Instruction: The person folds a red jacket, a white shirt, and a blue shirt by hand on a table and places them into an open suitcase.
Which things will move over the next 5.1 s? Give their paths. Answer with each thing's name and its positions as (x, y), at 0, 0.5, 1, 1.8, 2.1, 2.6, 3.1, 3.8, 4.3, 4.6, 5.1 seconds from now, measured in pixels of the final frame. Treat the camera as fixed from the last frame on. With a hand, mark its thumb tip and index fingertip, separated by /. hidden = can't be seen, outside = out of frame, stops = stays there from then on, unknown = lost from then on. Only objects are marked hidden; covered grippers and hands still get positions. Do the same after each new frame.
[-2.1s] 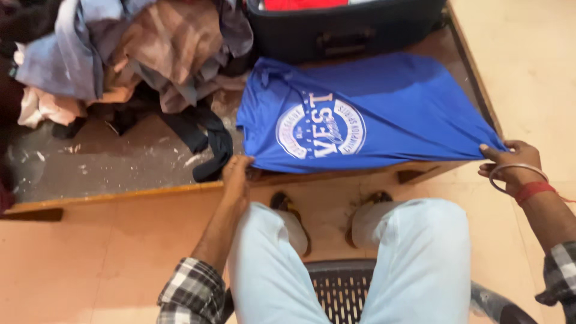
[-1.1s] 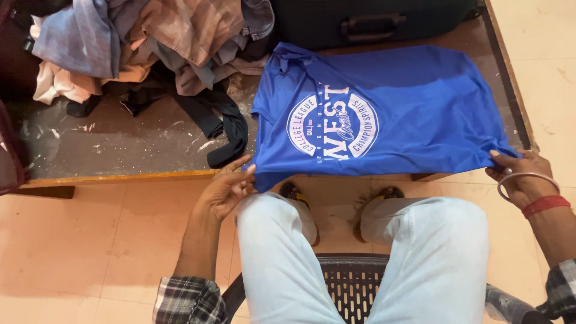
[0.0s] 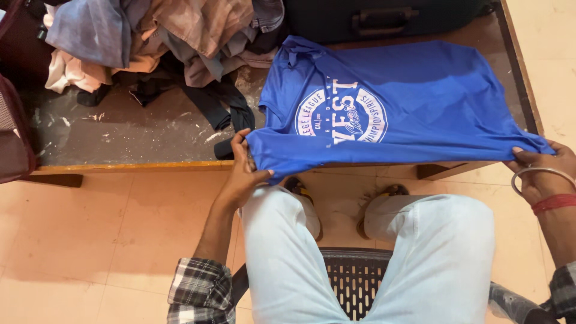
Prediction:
blue T-shirt with white logo: (396, 106) (392, 108) (394, 106) (387, 109) (386, 107) (385, 109) (382, 109) (389, 110) (388, 110) (392, 107) (381, 108)
left hand: (271, 173)/(248, 129) (276, 156)/(248, 115) (281, 164)/(274, 159) (285, 169)/(267, 152) (281, 155)/(276, 153) (282, 158)/(280, 147) (294, 200)/(297, 187) (290, 147)/(278, 144) (254, 153)/(248, 142) (271, 147)/(258, 138) (307, 178)/(297, 143)
right hand: (518, 149)/(534, 135) (508, 158)/(525, 140) (408, 172)/(413, 160) (346, 168)/(344, 176) (347, 170)/(342, 172) (351, 171)/(345, 171) (340, 171)/(332, 181) (318, 206)/(318, 203) (332, 214)/(335, 211) (365, 182)/(372, 176) (504, 148)/outside

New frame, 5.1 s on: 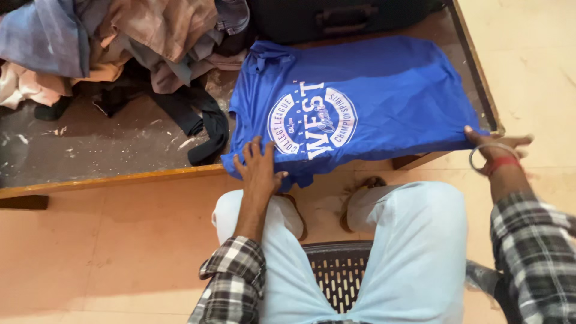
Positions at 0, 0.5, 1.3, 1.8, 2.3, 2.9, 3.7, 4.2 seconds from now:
blue T-shirt with white logo: (353, 103) (361, 103) (390, 102) (332, 76) (369, 73) (369, 104) (370, 95) (358, 93)
left hand: (286, 177)/(273, 143) (334, 179)/(305, 142) (239, 154)/(235, 142) (63, 25)/(53, 7) outside (244, 67)/(215, 40) (226, 123)/(231, 122) (246, 131)/(207, 115)
right hand: (469, 134)/(538, 137) (487, 102)/(476, 102) (565, 50)/(548, 56) (526, 39)/(510, 46) (544, 18)/(525, 22) (490, 19)/(486, 28) (494, 104)/(489, 108) (489, 108)/(488, 105)

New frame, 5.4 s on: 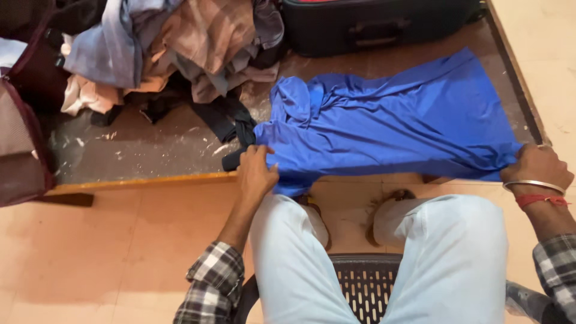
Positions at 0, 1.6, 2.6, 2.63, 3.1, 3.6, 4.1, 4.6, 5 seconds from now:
blue T-shirt with white logo: (387, 126) (372, 101) (378, 92) (379, 93) (384, 99) (381, 97) (390, 100) (395, 111) (395, 109)
left hand: (275, 166)/(270, 153) (272, 12)/(272, 14) (252, 90)/(247, 92) (248, 91)/(244, 92) (262, 73)/(253, 78) (252, 143)/(244, 149) (269, 167)/(269, 168) (252, 155)/(261, 156) (296, 168)/(293, 145)
right hand: (513, 171)/(517, 158) (463, 54)/(470, 51) (472, 90)/(488, 71) (472, 90)/(488, 71) (475, 111)/(491, 93) (503, 145)/(524, 146) (491, 155)/(491, 157) (513, 168)/(510, 167) (514, 170)/(512, 166)

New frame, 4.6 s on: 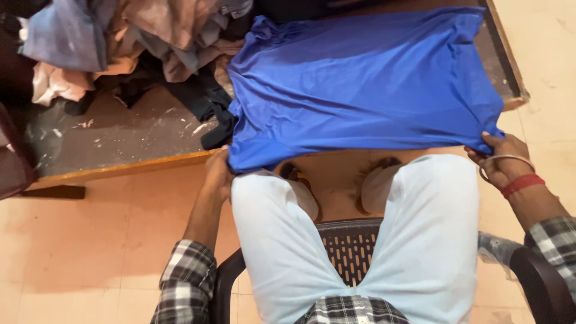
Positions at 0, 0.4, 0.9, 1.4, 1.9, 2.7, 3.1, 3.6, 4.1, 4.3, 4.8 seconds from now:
blue T-shirt with white logo: (362, 88) (361, 86) (359, 88) (363, 90) (360, 86) (356, 74) (354, 75) (354, 70) (351, 72) (343, 66) (354, 66)
left hand: (227, 145)/(237, 145) (268, 154)/(264, 131) (254, 162)/(249, 154) (256, 180)/(258, 161) (245, 183)/(248, 165) (236, 93)/(232, 101) (230, 73)/(225, 73) (247, 131)/(238, 131) (238, 130)/(233, 126) (262, 111)/(258, 90) (276, 69)/(270, 67)
right hand: (484, 134)/(482, 134) (487, 136)/(485, 132) (506, 135)/(509, 131) (517, 137)/(506, 138) (505, 150)/(497, 145) (513, 103)/(510, 104) (491, 91)/(491, 97) (472, 95)/(476, 97) (453, 99)/(460, 96) (420, 98)/(426, 90) (409, 87)/(413, 84)

